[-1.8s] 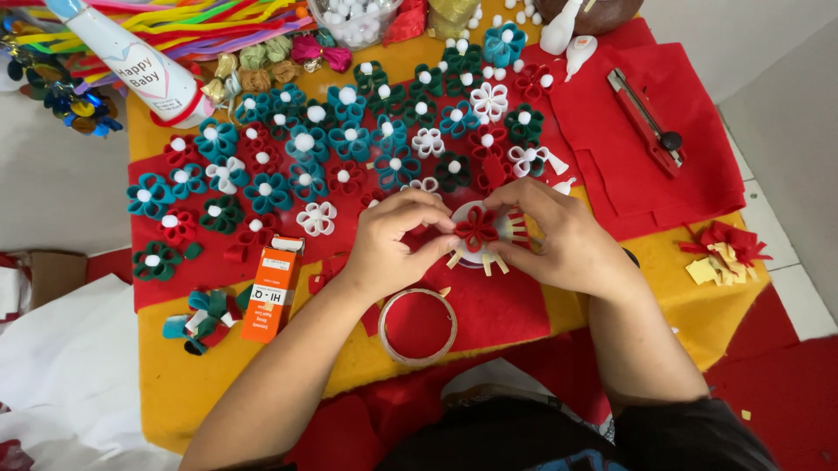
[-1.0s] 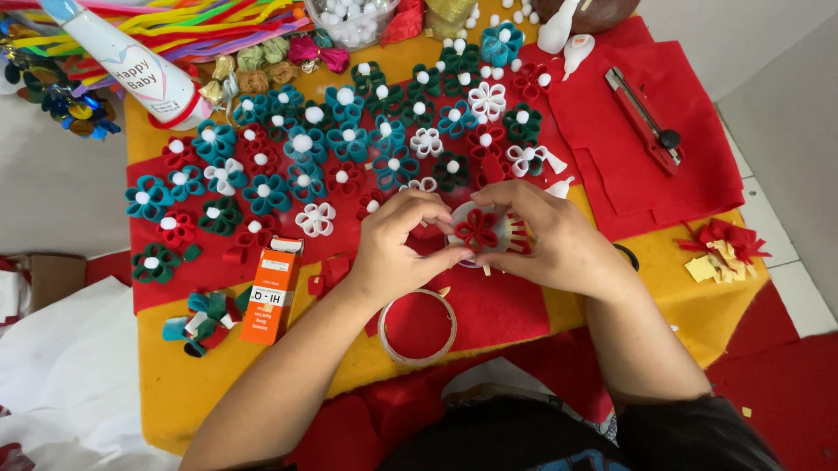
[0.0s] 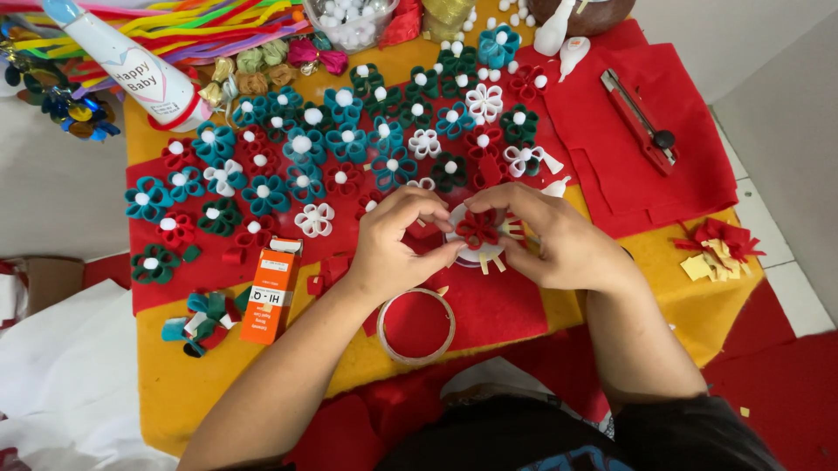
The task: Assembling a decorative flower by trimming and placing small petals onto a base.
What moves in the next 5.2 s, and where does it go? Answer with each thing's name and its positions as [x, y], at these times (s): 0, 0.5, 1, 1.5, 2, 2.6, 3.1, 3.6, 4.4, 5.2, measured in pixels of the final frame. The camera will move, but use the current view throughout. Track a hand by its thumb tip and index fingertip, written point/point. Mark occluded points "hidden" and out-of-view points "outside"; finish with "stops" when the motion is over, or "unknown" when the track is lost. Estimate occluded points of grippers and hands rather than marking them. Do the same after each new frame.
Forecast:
black-handled scissors: [623, 254] [623, 254] [623, 254] [623, 254] [623, 254] [623, 254] [623, 254] [593, 274] [580, 237] [488, 250]
left hand: [462, 238]/[448, 221] [462, 240]/[448, 219] [468, 243]/[453, 220] [463, 245]/[451, 224] [472, 253]/[452, 221] [474, 254]/[455, 215] [480, 282]/[452, 209] [486, 262]/[476, 213] [415, 190]/[409, 192] [430, 215]/[430, 214]
right hand: [506, 242]/[472, 208] [497, 251]/[470, 205] [491, 247]/[469, 208] [487, 247]/[470, 198] [484, 248]/[470, 201] [481, 259]/[470, 200] [615, 275]/[621, 264] [618, 303]/[621, 281] [526, 257]/[543, 218] [499, 231]/[489, 216]

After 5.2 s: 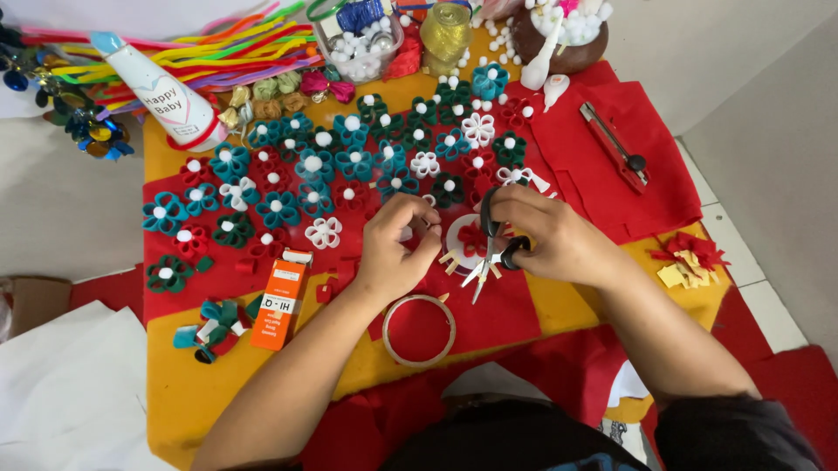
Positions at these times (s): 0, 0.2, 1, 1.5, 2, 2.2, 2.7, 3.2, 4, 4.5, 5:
black-handled scissors: [490, 253] [488, 249] [552, 253] [535, 257] [531, 256] [531, 255] [530, 257] [528, 254] [500, 236] [526, 211] [551, 236]
left hand: [435, 224]/[436, 223] [440, 230]/[439, 224] [473, 259]/[443, 238] [468, 254]/[446, 240] [471, 251]/[452, 243] [471, 251]/[452, 243] [469, 252]/[454, 243] [467, 249]/[454, 245] [433, 222]/[433, 224] [448, 229]/[442, 215] [464, 253]/[469, 210]
right hand: [497, 238]/[489, 223] [504, 240]/[489, 219] [550, 284]/[587, 258] [544, 290]/[565, 260] [537, 287]/[562, 260] [536, 287]/[562, 260] [533, 293]/[560, 267] [537, 289]/[559, 262] [479, 264]/[491, 205] [489, 238]/[508, 195] [486, 257]/[518, 204]

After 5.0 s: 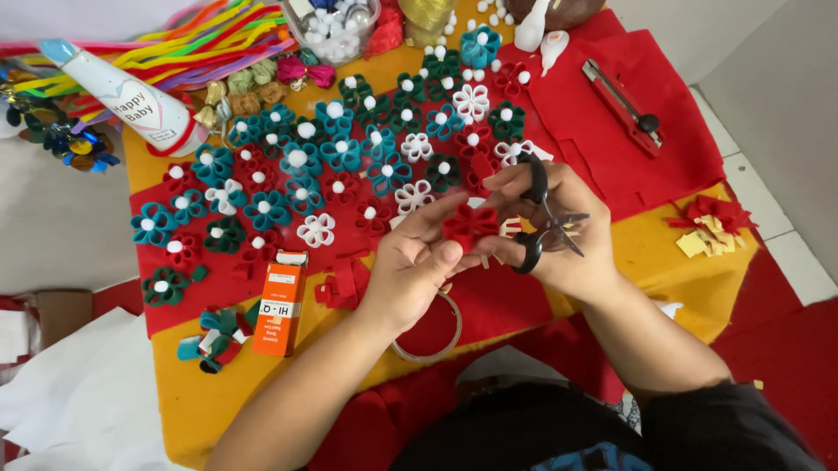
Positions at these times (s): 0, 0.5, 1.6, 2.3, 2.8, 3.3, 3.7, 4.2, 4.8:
red felt flower: [470, 226] [456, 226] [462, 230] [462, 230] [462, 230] [452, 239] [440, 235] [455, 246] [452, 248]
black-handled scissors: [549, 220] [548, 240] [539, 248] [539, 251] [537, 250] [525, 255] [518, 257] [558, 235] [519, 237]
left hand: [457, 245]/[460, 197] [456, 255]/[441, 197] [464, 266]/[449, 206] [464, 263]/[449, 203] [465, 266]/[449, 205] [469, 277]/[436, 192] [464, 264]/[435, 195] [484, 272]/[464, 216] [476, 269]/[462, 209]
right hand: [479, 248]/[510, 189] [511, 282]/[538, 236] [547, 289]/[579, 254] [553, 290]/[584, 258] [539, 296]/[584, 259] [522, 303]/[574, 277] [514, 303]/[563, 278] [514, 261]/[524, 234] [478, 254]/[489, 231]

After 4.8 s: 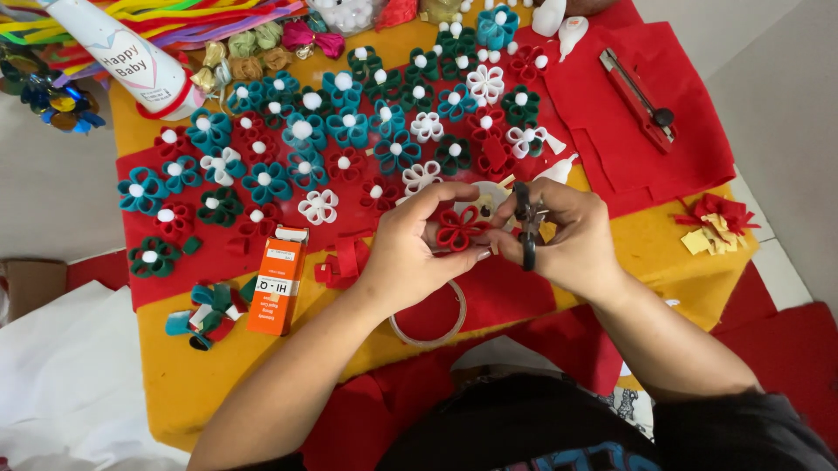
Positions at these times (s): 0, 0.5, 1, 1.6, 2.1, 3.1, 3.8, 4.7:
red felt flower: [460, 229] [455, 230] [463, 215] [463, 210] [475, 205] [469, 212] [467, 218] [480, 192]
black-handled scissors: [529, 221] [517, 226] [520, 222] [517, 219] [531, 213] [541, 222] [571, 228] [553, 203]
left hand: [482, 251]/[473, 188] [478, 250]/[478, 196] [476, 246]/[461, 167] [466, 229]/[469, 175] [461, 223]/[469, 169] [477, 229]/[465, 180] [476, 229]/[474, 187] [484, 239]/[448, 172]
right hand: [485, 236]/[499, 213] [477, 242]/[490, 218] [483, 228]/[497, 211] [484, 224]/[497, 206] [484, 215]/[507, 197] [486, 232]/[510, 209] [527, 248]/[544, 230] [491, 206]/[519, 193]

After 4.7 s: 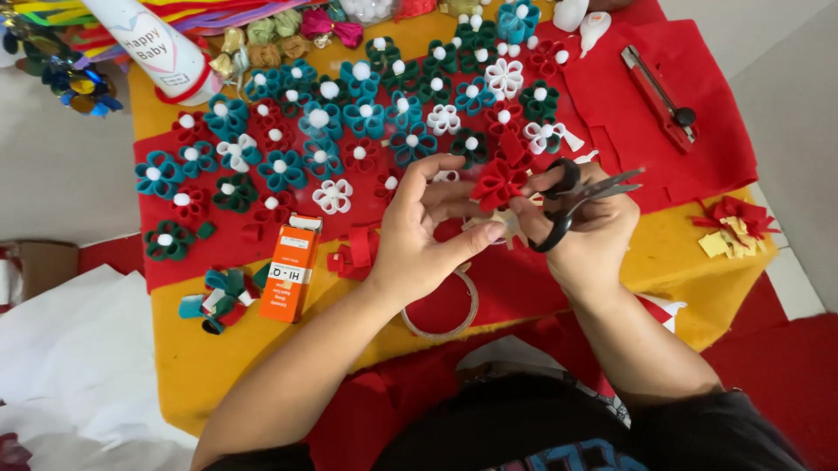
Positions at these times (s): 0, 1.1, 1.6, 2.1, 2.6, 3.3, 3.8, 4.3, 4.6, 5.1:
red felt flower: [499, 184] [483, 185] [479, 189] [480, 192] [482, 193] [478, 193] [474, 191] [476, 195] stops
black-handled scissors: [572, 198] [560, 204] [575, 218] [527, 254] [520, 253] stops
left hand: [502, 231]/[467, 163] [482, 213]/[444, 155] [474, 213]/[437, 154] [473, 216]/[439, 157] [476, 216]/[440, 157] [473, 215]/[438, 157] [476, 215]/[436, 155] stops
right hand: [508, 199]/[537, 186] [487, 205]/[518, 194] [520, 243]/[541, 218] [512, 295]/[553, 280] [504, 293]/[536, 277] [501, 292]/[541, 278] [498, 286]/[542, 277] [493, 294]/[533, 279] stops

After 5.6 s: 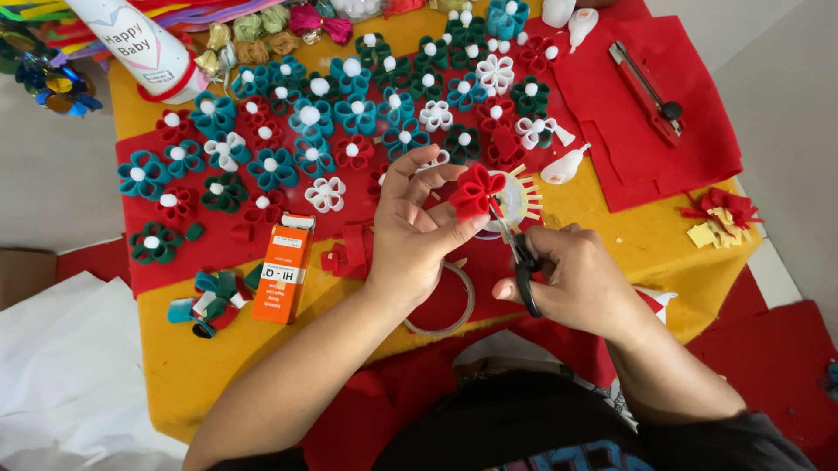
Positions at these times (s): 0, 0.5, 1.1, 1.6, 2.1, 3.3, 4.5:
red felt flower: [477, 192] [477, 193] [473, 191] [474, 195] [478, 203] [432, 167] [435, 169]
black-handled scissors: [515, 249] [515, 248] [513, 246] [513, 253] [512, 257] [555, 259] [548, 262]
left hand: [480, 215]/[430, 148] [481, 215]/[430, 147] [483, 218]/[427, 148] [483, 219]/[426, 145] [487, 228]/[424, 146] [442, 192]/[391, 130] [444, 193]/[395, 132]
right hand: [494, 291]/[531, 277] [492, 288]/[531, 275] [493, 286]/[533, 275] [486, 298]/[522, 273] [480, 299]/[512, 268] [568, 265]/[570, 235] [636, 206]/[630, 205]

